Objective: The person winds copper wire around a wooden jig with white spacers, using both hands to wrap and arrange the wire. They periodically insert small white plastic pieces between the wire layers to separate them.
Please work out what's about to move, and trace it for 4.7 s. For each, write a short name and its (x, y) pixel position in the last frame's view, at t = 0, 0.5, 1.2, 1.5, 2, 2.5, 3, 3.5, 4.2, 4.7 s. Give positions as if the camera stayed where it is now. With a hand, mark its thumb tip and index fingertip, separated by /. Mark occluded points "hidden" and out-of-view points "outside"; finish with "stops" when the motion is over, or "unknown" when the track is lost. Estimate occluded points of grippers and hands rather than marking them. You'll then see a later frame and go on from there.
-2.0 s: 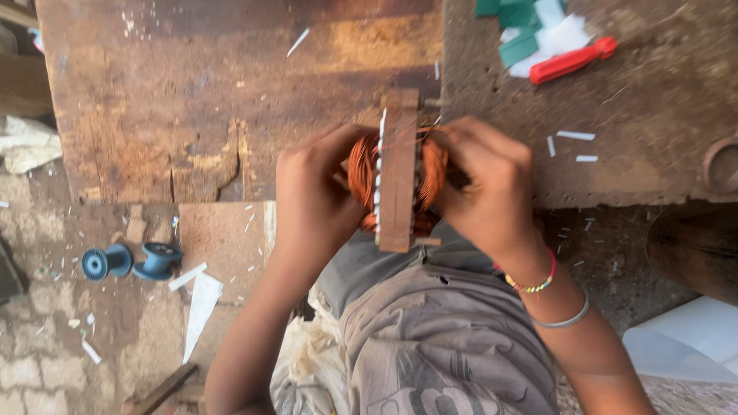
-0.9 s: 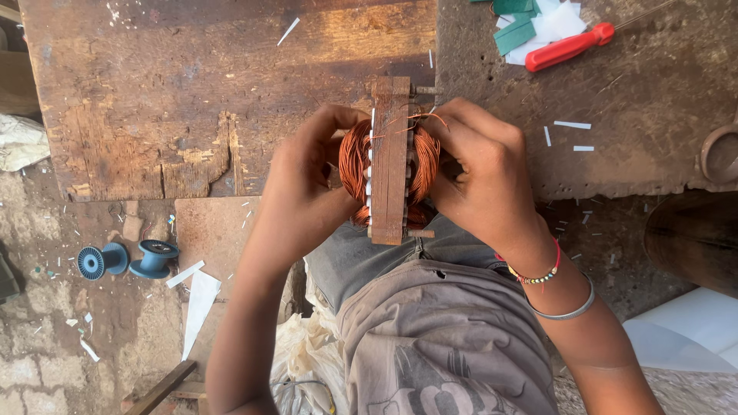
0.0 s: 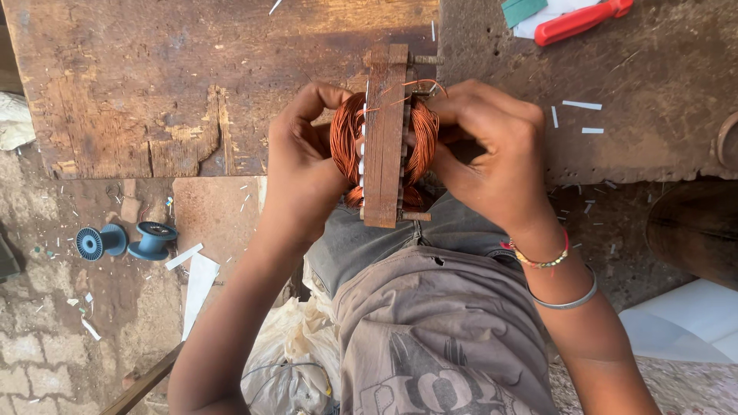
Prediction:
left hand: (383, 130)/(361, 110) (342, 148)/(363, 107) (371, 148)/(370, 120) (362, 145)/(370, 121) (372, 151)/(365, 127) (358, 147)/(372, 114) (374, 147)/(370, 122) (361, 147)/(371, 121) (354, 146)/(372, 110) (352, 142)/(360, 112)

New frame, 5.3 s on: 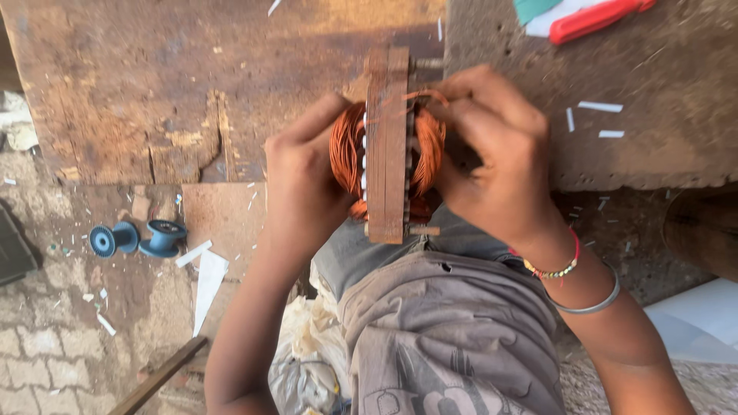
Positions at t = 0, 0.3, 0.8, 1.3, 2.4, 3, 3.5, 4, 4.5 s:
motor stator with copper coils: (387, 146) (384, 155) (387, 155) (387, 152) (392, 152) (393, 164) (387, 163) (393, 162) (391, 168)
left hand: (373, 153)/(370, 124) (383, 158)/(371, 135) (383, 147)/(373, 129) (378, 146)/(373, 126) (360, 150)/(372, 128) (339, 152)/(364, 121) (361, 143)/(360, 123) (366, 154)/(370, 129) (371, 138)/(368, 120)
right hand: (426, 130)/(426, 109) (426, 150)/(430, 133) (447, 182)/(444, 166) (454, 208)/(443, 190) (421, 124)/(431, 107) (417, 128)/(426, 103) (415, 131)/(428, 114) (415, 126)/(433, 108) (426, 128)/(433, 112)

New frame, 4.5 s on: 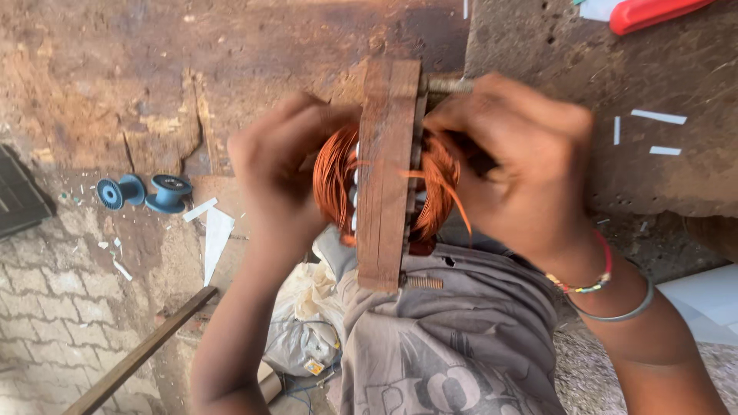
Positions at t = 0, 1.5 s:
left hand: (364, 135)/(361, 113) (381, 138)/(379, 62)
right hand: (431, 130)/(441, 113) (420, 119)/(441, 114)

